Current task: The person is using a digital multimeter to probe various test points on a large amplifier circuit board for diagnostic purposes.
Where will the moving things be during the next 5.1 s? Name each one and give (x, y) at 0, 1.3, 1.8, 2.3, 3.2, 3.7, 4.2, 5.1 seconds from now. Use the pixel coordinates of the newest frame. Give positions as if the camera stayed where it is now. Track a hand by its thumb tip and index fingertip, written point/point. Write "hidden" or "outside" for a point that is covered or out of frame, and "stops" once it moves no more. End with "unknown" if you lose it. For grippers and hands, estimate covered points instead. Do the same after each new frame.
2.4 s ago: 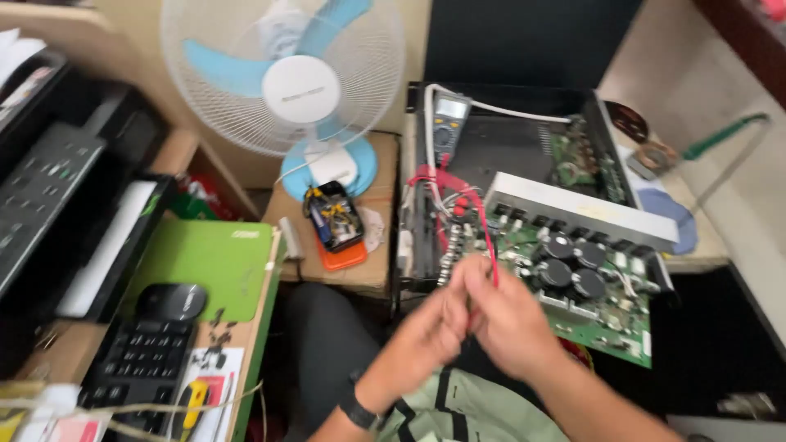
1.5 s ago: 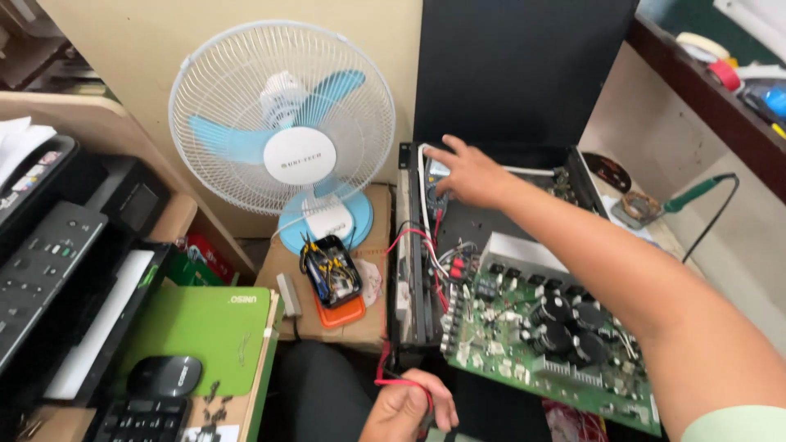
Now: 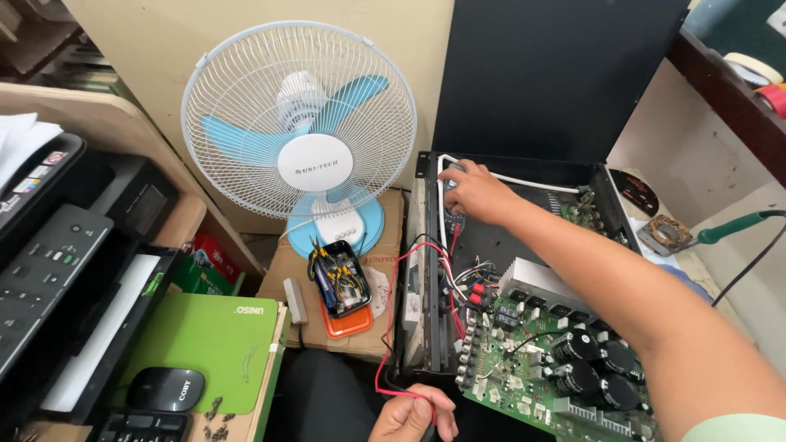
red-tipped multimeter probe: (430, 430) outside outside outside outside outside stops
left hand: (426, 397)/(454, 403) (436, 441)/(477, 437) outside outside outside outside outside outside
right hand: (454, 208)/(452, 210) (503, 356)/(486, 338) outside outside outside outside outside outside

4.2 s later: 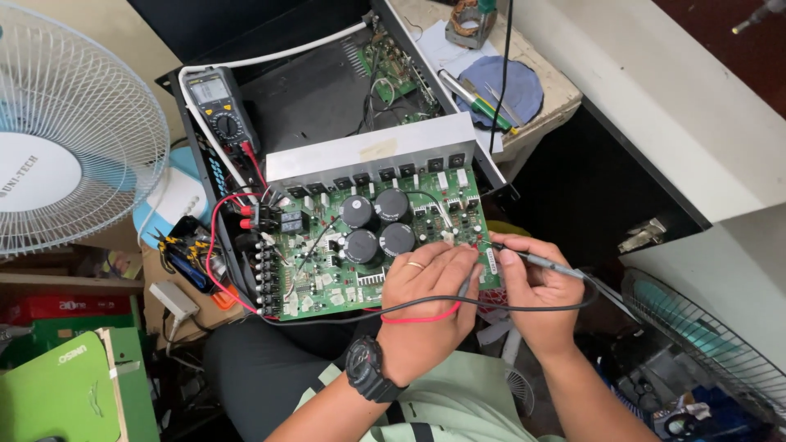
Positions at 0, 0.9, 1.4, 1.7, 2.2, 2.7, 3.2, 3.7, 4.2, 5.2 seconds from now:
red-tipped multimeter probe: (465, 280) (467, 277) (468, 283) (468, 284) (466, 283) (462, 283) (465, 283) (466, 283) (465, 283) (471, 310)
black-tipped multimeter probe: (540, 262) (539, 256) (540, 254) (541, 256) (538, 256) (543, 255) (540, 257) (535, 259) (531, 259) (482, 297)
left hand: (476, 270)/(477, 253) (468, 267)/(470, 252) (471, 269)/(474, 253) (471, 267)/(474, 252) (473, 265)/(476, 251) (473, 270)/(475, 257) (476, 270)/(479, 258) (475, 269)/(478, 256) (476, 271)/(478, 256) (493, 312)/(486, 272)
right hand: (506, 251)/(505, 244) (504, 246)/(505, 241) (504, 246)/(505, 238) (504, 247)/(504, 241) (504, 247)/(503, 242) (506, 247)/(507, 240) (505, 250)/(503, 241) (502, 251)/(498, 242) (498, 252)/(496, 242) (502, 305)/(489, 297)

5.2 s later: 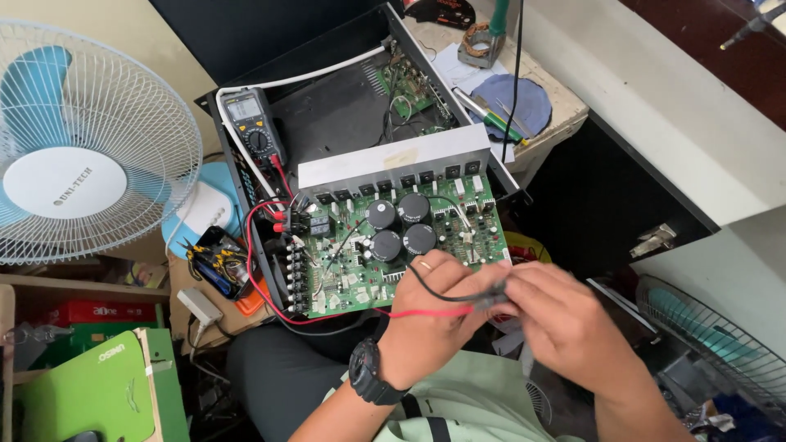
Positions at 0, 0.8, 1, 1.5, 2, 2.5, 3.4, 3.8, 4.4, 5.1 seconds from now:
red-tipped multimeter probe: (491, 302) (542, 262) (545, 263) (545, 263) (544, 263) (543, 263) (550, 271) stops
black-tipped multimeter probe: (501, 290) (466, 267) (471, 272) (474, 270) (473, 271) (474, 271) (469, 265) (473, 270) stops
left hand: (513, 303)/(505, 265) (479, 258)/(479, 250) (482, 260)/(483, 251) (483, 260)/(487, 253) (484, 260)/(488, 255) (484, 260)/(491, 255) (483, 260)/(484, 256) (485, 262)/(487, 259) stops
right hand: (521, 297)/(508, 291) (519, 251)/(524, 248) (528, 252)/(531, 253) (523, 253)/(525, 252) (523, 254)/(525, 253) (521, 252)/(524, 253) (535, 264)/(535, 259) (533, 263)/(533, 259) stops

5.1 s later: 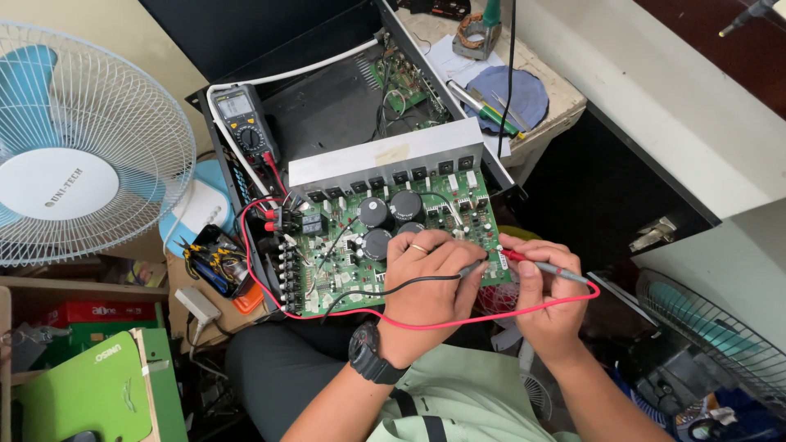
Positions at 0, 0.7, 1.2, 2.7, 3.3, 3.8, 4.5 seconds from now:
red-tipped multimeter probe: (545, 266) (511, 271) (468, 272) (471, 265) (459, 270) (290, 382) (242, 394)
black-tipped multimeter probe: (470, 268) (487, 283) (509, 285) (510, 298) (507, 303) (413, 359) (246, 406)
left hand: (482, 260)/(482, 260) (497, 283)/(504, 244) (492, 269)/(477, 261) (480, 262)/(474, 255) (471, 265)/(470, 258) (303, 396)/(339, 367) (231, 364)/(267, 349)
right hand: (526, 257)/(526, 254) (501, 272)/(502, 266) (527, 270)/(508, 265) (496, 283)/(502, 277) (495, 292)/(499, 283) (428, 372)/(420, 357) outside

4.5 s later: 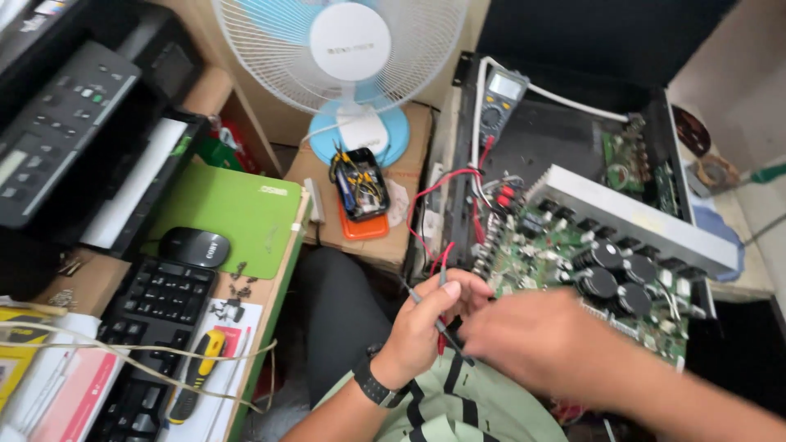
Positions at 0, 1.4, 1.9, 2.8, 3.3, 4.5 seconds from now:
red-tipped multimeter probe: (442, 313) (418, 267) (423, 268) (433, 290) (452, 298) (580, 287)
black-tipped multimeter probe: (440, 325) (397, 289) (401, 289) (409, 301) (417, 306) (322, 282)
left hand: (457, 284)/(487, 294) (421, 266)/(437, 246) (427, 268)/(443, 248) (434, 265)/(445, 273) (445, 273)/(454, 275) (342, 265)/(363, 275)
right hand: (474, 353)/(470, 354) (504, 127)/(502, 118) (499, 126)/(506, 118) (519, 99)/(520, 97) (521, 261)/(514, 254) (590, 307)/(586, 287)

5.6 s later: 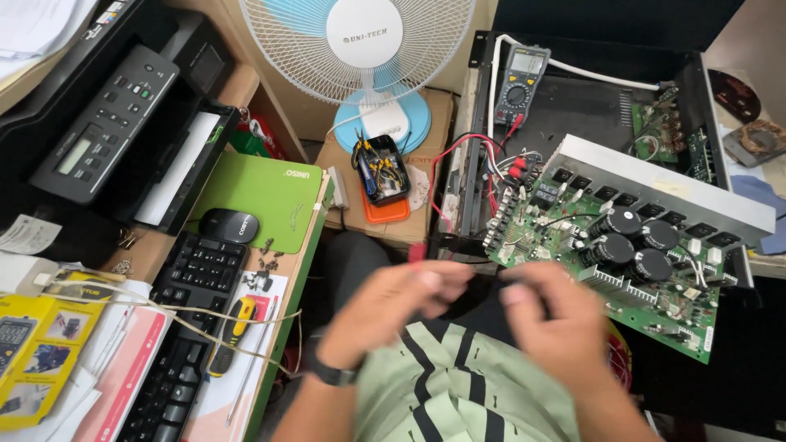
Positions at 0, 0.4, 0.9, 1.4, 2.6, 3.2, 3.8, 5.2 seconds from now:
red-tipped multimeter probe: (420, 280) (351, 262) (425, 300) (596, 336) (748, 344) (709, 316) (781, 360) (760, 373)
black-tipped multimeter probe: (510, 282) (568, 245) (392, 315) (376, 319) (378, 242) (547, 255) (665, 300) (703, 316)
left hand: (436, 277)/(466, 273) (370, 265)/(373, 236) (418, 290)/(456, 257) (371, 274)/(411, 267) (387, 244)/(395, 229) (585, 263)/(588, 251) (700, 305)/(706, 298) (710, 318)/(722, 318)
right hand: (515, 291)/(508, 277) (565, 262)/(565, 235) (438, 327)/(440, 335) (562, 300)/(559, 305) (695, 367)/(723, 293) (776, 342)/(708, 279) (756, 331)/(773, 330) (726, 333)/(728, 332)

